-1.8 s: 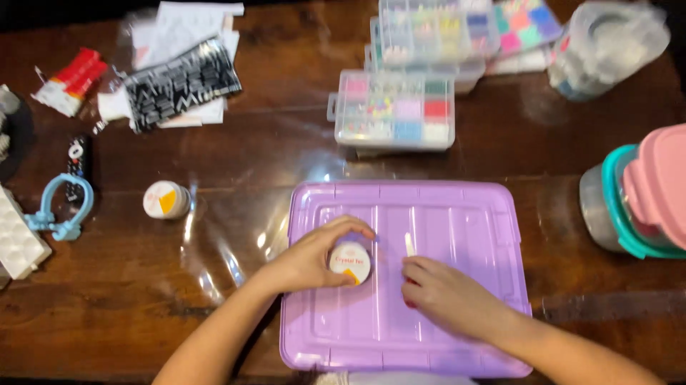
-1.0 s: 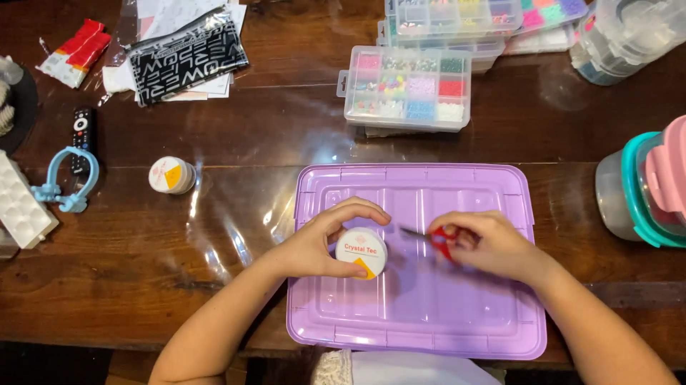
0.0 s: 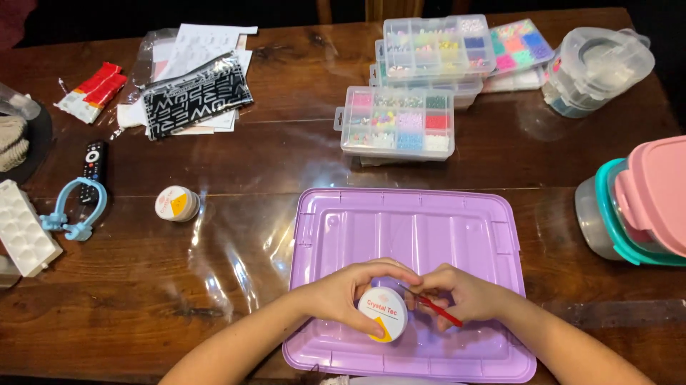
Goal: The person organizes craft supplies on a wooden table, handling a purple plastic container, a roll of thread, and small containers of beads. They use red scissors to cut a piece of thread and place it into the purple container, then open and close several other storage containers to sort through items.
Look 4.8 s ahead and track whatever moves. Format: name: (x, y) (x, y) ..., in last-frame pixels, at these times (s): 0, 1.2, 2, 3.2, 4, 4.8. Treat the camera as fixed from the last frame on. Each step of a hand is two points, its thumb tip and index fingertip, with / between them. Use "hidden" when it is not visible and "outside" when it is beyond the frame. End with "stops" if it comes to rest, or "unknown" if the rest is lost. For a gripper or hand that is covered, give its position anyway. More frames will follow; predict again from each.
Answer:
white Crystal Tec thread spool: (382, 313) (371, 306) (300, 259) (264, 190) stops
red-handled scissors: (429, 304) (450, 282) (446, 272) (419, 266) (425, 283) (425, 283)
left hand: (384, 337)/(417, 283) (369, 327)/(407, 289) (308, 273)/(335, 224) (280, 203)/(304, 186) (360, 331)/(385, 355) (325, 277)/(330, 287)
right hand: (431, 335)/(410, 308) (447, 316)/(433, 290) (441, 302)/(435, 280) (442, 280)/(422, 252) (497, 277)/(482, 297) (538, 249)/(529, 222)

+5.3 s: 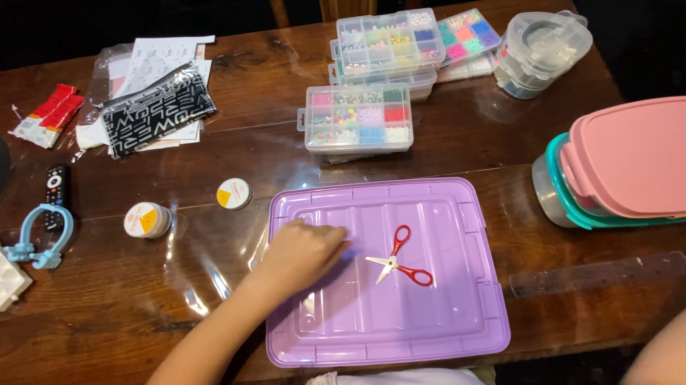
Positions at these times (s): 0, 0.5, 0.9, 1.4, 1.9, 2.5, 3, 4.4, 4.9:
pink container lid: (635, 157) (630, 168) (628, 172) (651, 177) (659, 181) (666, 179) (671, 178) outside outside
clear tub of tools and thread: (600, 201) (602, 211) (607, 220) (606, 220) (639, 182) stops
left hand: (344, 246)/(343, 239) (539, 156)/(507, 129) (543, 137)/(513, 143) (594, 122)/(547, 99) (651, 127)/(610, 127) (629, 125)/(612, 103) (580, 123)/(545, 119) (526, 114)/(542, 129) (542, 138)/(556, 144)

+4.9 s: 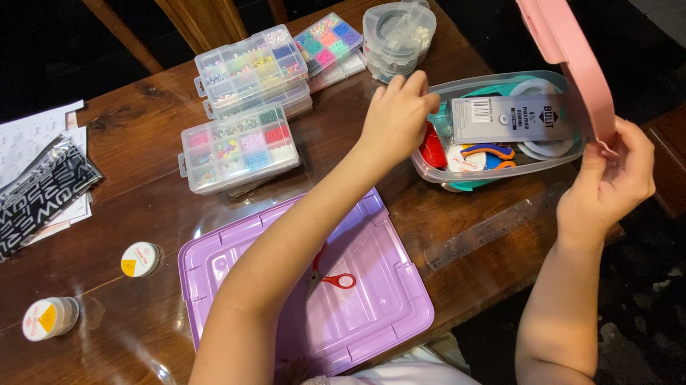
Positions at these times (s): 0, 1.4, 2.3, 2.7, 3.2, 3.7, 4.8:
pink container lid: (573, 64) (606, 77) (630, 140) outside outside (672, 148) (561, 93)
grey pliers packaging card: (510, 118) (510, 118) (524, 113) (535, 78) (509, 37) (493, 51) (481, 125)
left hand: (413, 113)/(425, 115) (411, 116)/(397, 105) (504, 144)/(493, 102) (496, 82)/(483, 81) (465, 33)/(459, 49) (458, 38)/(447, 55) (449, 80)/(458, 60)
right hand: (596, 137)/(611, 120) (611, 148)/(639, 135) (685, 204)/outside outside outside outside (618, 167)/(622, 159)

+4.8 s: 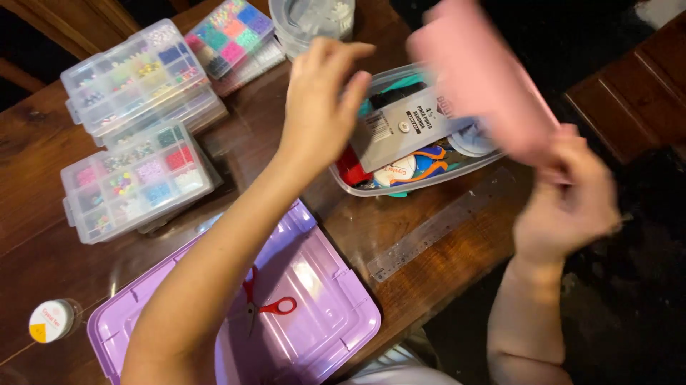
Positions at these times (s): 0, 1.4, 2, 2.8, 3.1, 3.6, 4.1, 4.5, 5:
pink container lid: (488, 80) (426, 122) outside outside outside outside outside outside outside
clear tub of tools and thread: (416, 137) (414, 176) outside outside outside outside (43, 200) (46, 201) (10, 213)
teal container lid: (399, 194) (399, 194) (399, 194) (399, 194) (399, 194) (399, 194) (399, 194) (388, 152) (352, 183)
clear tub of bagged beads and shells: hidden hidden (330, 198) (330, 198) (330, 198) (330, 198) (330, 198) (346, 184) (361, 202)
left hand: (362, 78)/(369, 52) (342, 155)/(288, 100) outside/(165, 302) outside/(153, 362) outside/(54, 351) outside outside outside outside
right hand: (552, 164)/(556, 152) (505, 110)/(512, 67) (370, 375)/(377, 282) outside/(275, 352) (275, 374)/(253, 283) (328, 238)/(331, 218) (391, 184)/(399, 174) (399, 180)/(400, 169) (361, 199)/(340, 194)

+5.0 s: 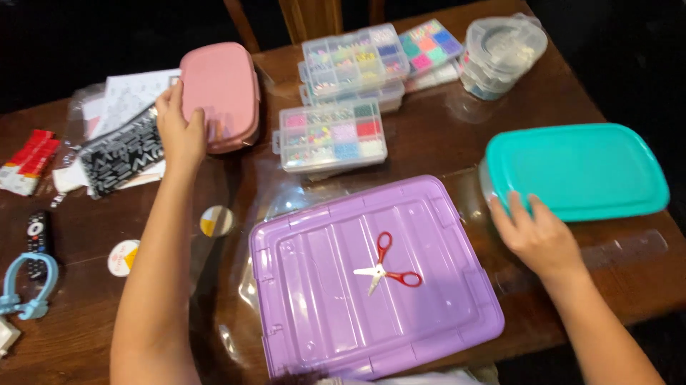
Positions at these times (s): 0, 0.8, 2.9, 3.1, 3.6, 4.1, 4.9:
pink container lid: (219, 93) (184, 125) stops
clear tub of tools and thread: (227, 130) (226, 149) stops
teal container lid: (577, 173) (551, 173) (613, 183) (636, 200) (643, 209) (457, 189) (257, 167)
clear tub of bagged beads and shells: (557, 198) (543, 194) (529, 176) stops
left hand: (196, 110)/(181, 80) (284, 247)/(270, 220) (286, 247)/(285, 221) (288, 249)/(287, 223) (289, 252)/(289, 226) (299, 261)/(297, 231) (200, 213)/(202, 215)
right hand: (513, 209)/(492, 198) (466, 176)/(474, 161) (610, 145)/(632, 137) (610, 163)/(635, 148) (605, 242)/(596, 184) unknown

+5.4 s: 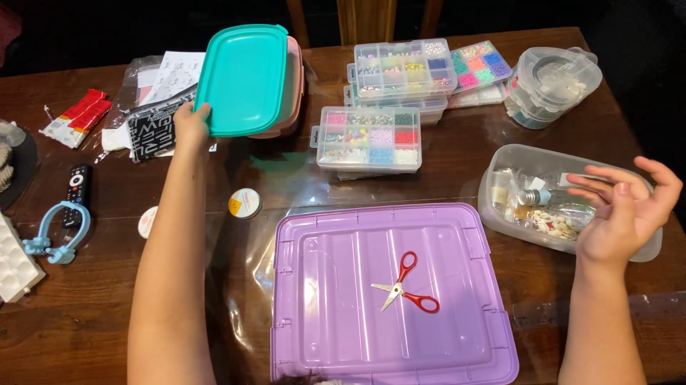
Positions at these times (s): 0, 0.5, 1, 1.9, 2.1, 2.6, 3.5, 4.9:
teal container lid: (242, 81) (255, 75) (258, 75) (263, 77) (263, 76) (262, 77) (263, 73) hidden
left hand: (205, 105)/(207, 103) (219, 93)/(219, 93) (222, 92)/(218, 95) (228, 96)/(219, 96) (228, 96)/(219, 95) (227, 95)/(219, 96) (252, 120)/(247, 103) (288, 224)/(281, 209)
right hand: (623, 180)/(639, 162) (619, 182)/(633, 164) (617, 184)/(630, 166) (614, 186)/(628, 169) (614, 186)/(626, 169) (613, 185)/(625, 169) (602, 183)/(611, 167) (599, 210)/(593, 215)

